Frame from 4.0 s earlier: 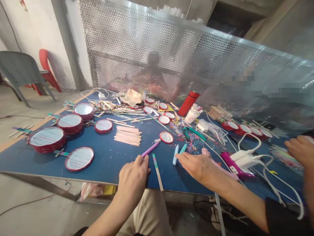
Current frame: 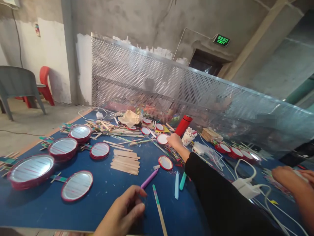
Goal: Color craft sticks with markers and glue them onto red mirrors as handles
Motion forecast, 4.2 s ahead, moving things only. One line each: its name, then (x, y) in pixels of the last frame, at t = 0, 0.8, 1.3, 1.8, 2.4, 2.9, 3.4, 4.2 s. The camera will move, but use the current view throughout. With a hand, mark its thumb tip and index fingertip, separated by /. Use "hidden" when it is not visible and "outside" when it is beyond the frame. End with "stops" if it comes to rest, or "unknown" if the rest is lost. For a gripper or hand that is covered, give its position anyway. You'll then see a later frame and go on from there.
round red-rimmed mirror without handle: (162, 139) (139, 204) (141, 212) (145, 221) (144, 224) (142, 223) (143, 223) (147, 225)
left hand: (146, 199)/(146, 198) (141, 189)/(139, 192) (141, 193)/(139, 198) (141, 198)/(140, 197) (139, 206)/(138, 207) (138, 203)/(141, 197) (137, 201)/(138, 202) (144, 204)/(139, 211)
right hand: (163, 138)/(166, 137) (173, 158)/(174, 154) (173, 155)/(175, 155) unknown

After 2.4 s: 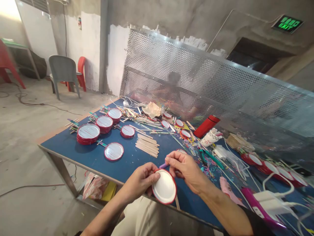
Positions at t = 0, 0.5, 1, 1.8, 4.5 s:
left hand: (163, 173)/(158, 176) (163, 171)/(161, 171) (161, 169)/(159, 173) (164, 176)/(159, 180) (163, 174)/(160, 176)
right hand: (162, 158)/(165, 162) (156, 163)/(157, 166) (165, 160)/(163, 167) (172, 180)/(174, 193) unknown

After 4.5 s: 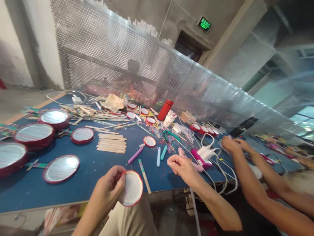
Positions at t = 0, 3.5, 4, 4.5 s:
round red-rimmed mirror without handle: (131, 188) (133, 198) (132, 198) (132, 201)
left hand: (130, 175)/(128, 177) (128, 176)/(128, 181) (127, 175)/(128, 182) (129, 179)/(130, 186)

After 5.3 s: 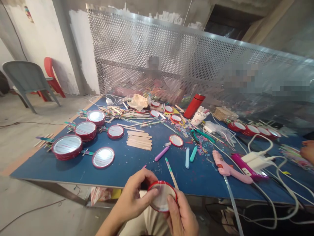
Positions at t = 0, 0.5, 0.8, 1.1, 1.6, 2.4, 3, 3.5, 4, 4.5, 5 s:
round red-rimmed mirror without handle: (162, 197) (162, 199) (163, 199) (166, 194) (166, 195) (173, 182) (173, 183) (173, 183) (167, 188) (161, 191) (159, 193)
left hand: (159, 186)/(157, 185) (158, 203)/(157, 190) (159, 208)/(150, 194) (162, 195)/(157, 185) (162, 197)/(153, 187) (160, 194)/(166, 167) (155, 189)/(167, 168) (156, 188)/(166, 169) (157, 183)/(158, 179) (152, 178)/(153, 184) (149, 174)/(149, 183)

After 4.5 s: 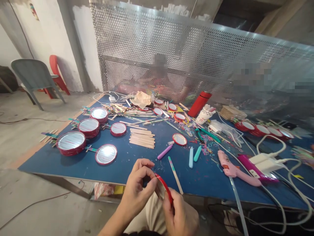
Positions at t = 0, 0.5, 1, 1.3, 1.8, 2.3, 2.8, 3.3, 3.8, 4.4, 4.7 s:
round red-rimmed mirror without handle: (163, 190) (161, 191) (160, 192) (161, 191) (159, 190) (161, 191) (175, 179) (173, 176) (174, 177) (174, 180) (174, 180)
left hand: (154, 176)/(155, 182) (151, 173)/(151, 181) (149, 172)/(151, 180) (149, 173)/(152, 181) (149, 175)/(152, 183) (150, 174)/(152, 182) (162, 184)/(157, 168) (159, 184)/(164, 167) (159, 183)/(166, 167) (159, 183)/(167, 169) (158, 184)/(168, 170)
right hand: (167, 192)/(164, 187) (166, 195)/(163, 189) (165, 200)/(163, 190) (166, 197)/(163, 189) (165, 196)/(162, 189) (167, 197)/(163, 189) (179, 181)/(177, 193) (177, 178)/(175, 189) stops

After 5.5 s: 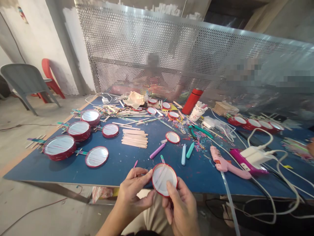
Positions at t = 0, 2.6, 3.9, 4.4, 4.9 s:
round red-rimmed mirror without handle: (164, 180) (141, 211) (149, 193) (150, 188) (149, 186)
left hand: (150, 183)/(158, 170) (152, 195)/(146, 190) (149, 176)/(146, 180) (148, 173)/(144, 177) (146, 172)/(143, 175)
right hand: (167, 178)/(165, 188) (151, 171)/(151, 178) (165, 192)/(160, 198) (156, 202)/(154, 210) (157, 199)/(156, 205)

